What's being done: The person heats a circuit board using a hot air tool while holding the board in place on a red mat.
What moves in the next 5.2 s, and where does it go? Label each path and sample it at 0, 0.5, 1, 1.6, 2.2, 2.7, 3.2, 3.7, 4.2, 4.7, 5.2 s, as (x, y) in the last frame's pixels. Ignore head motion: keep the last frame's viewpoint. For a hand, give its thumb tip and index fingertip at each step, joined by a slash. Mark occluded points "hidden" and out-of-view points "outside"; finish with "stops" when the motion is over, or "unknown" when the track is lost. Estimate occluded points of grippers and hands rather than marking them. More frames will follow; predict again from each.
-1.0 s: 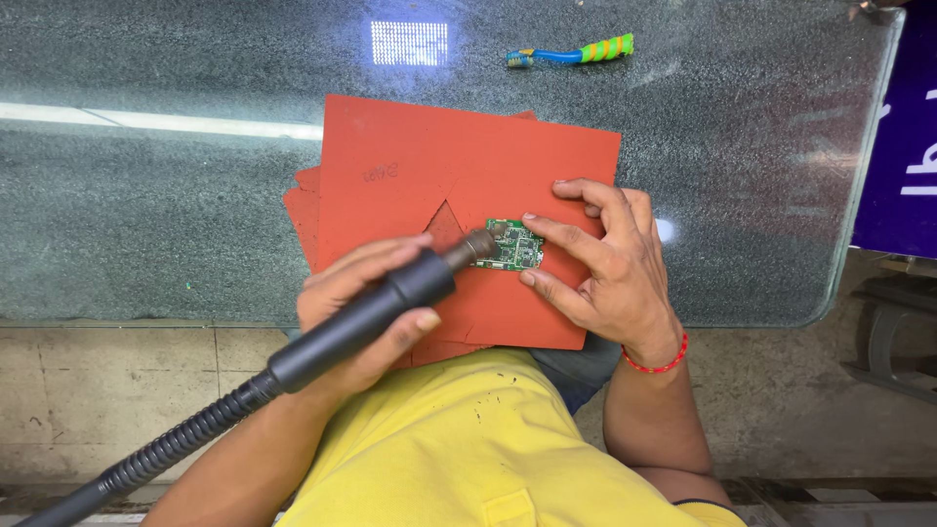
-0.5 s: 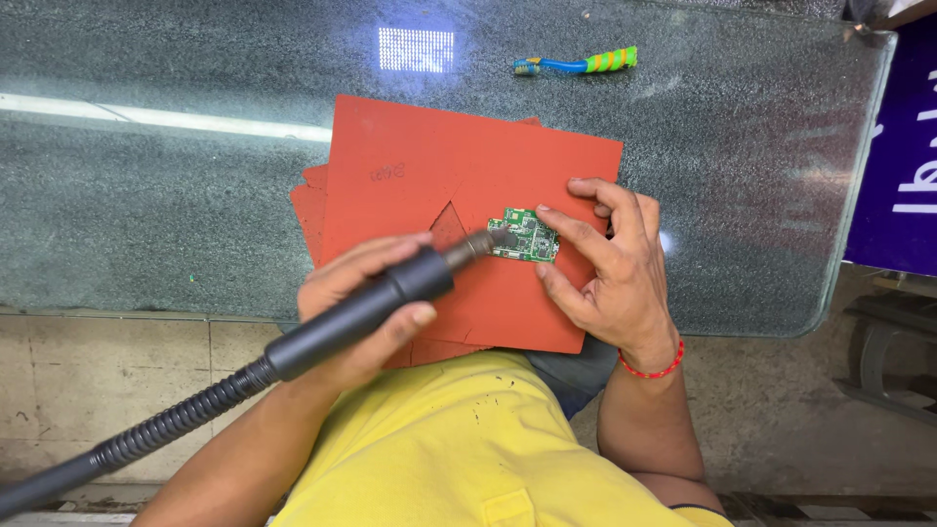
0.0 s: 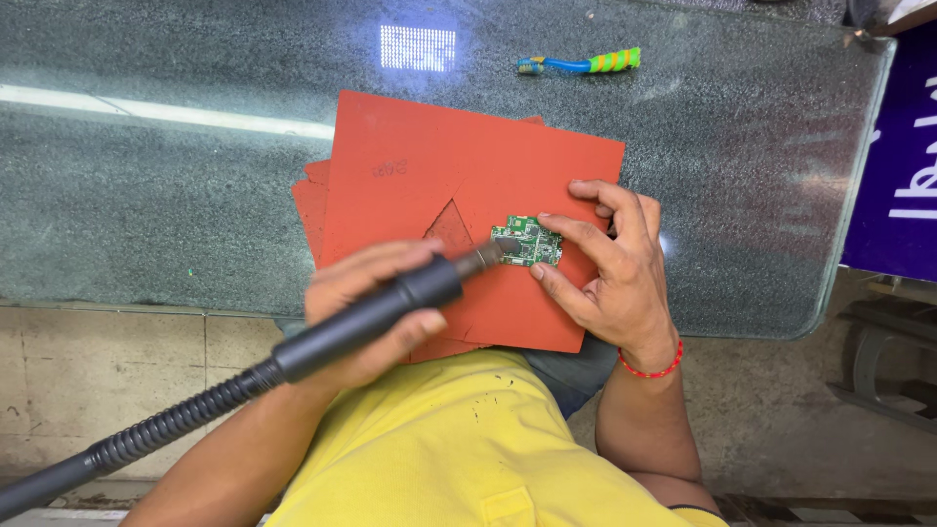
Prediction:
black hot air tool with hose: (369, 318) (379, 325) (362, 294) (356, 273) (369, 304) (375, 306) (370, 290) (394, 306) (383, 307) (389, 325) (387, 325)
left hand: (443, 331)/(435, 264) (447, 336)/(441, 267) (425, 300)/(420, 231) (423, 272)/(412, 212) (438, 315)/(434, 241) (444, 315)/(438, 233) (446, 300)/(431, 232) (462, 325)/(455, 253) (456, 322)/(443, 251) (455, 328)/(445, 257) (450, 323)/(440, 257)
right hand: (534, 273)/(544, 222) (534, 272)/(544, 222) (539, 262)/(548, 208) (542, 262)/(551, 210) (541, 261)/(549, 208) (541, 260)/(551, 206) (547, 259)/(555, 207) stops

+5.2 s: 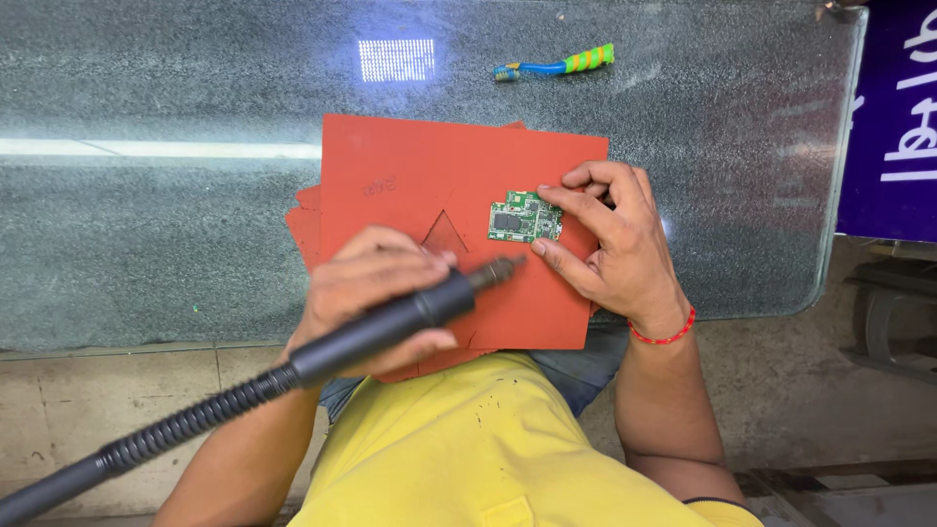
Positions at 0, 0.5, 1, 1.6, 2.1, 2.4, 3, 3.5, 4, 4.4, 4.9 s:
black hot air tool with hose: (384, 326) (364, 311) (368, 300) (369, 300) (379, 306) (368, 293) (373, 299) (379, 298) (392, 311) (383, 303) (383, 298)
left hand: (447, 319)/(431, 254) (438, 305)/(415, 239) (443, 308)/(421, 245) (445, 307)/(421, 242) (449, 311)/(429, 245) (445, 307)/(424, 234) (447, 308)/(428, 238) (451, 312)/(432, 240) (461, 323)/(445, 252) (456, 316)/(438, 241) (457, 316)/(438, 244)

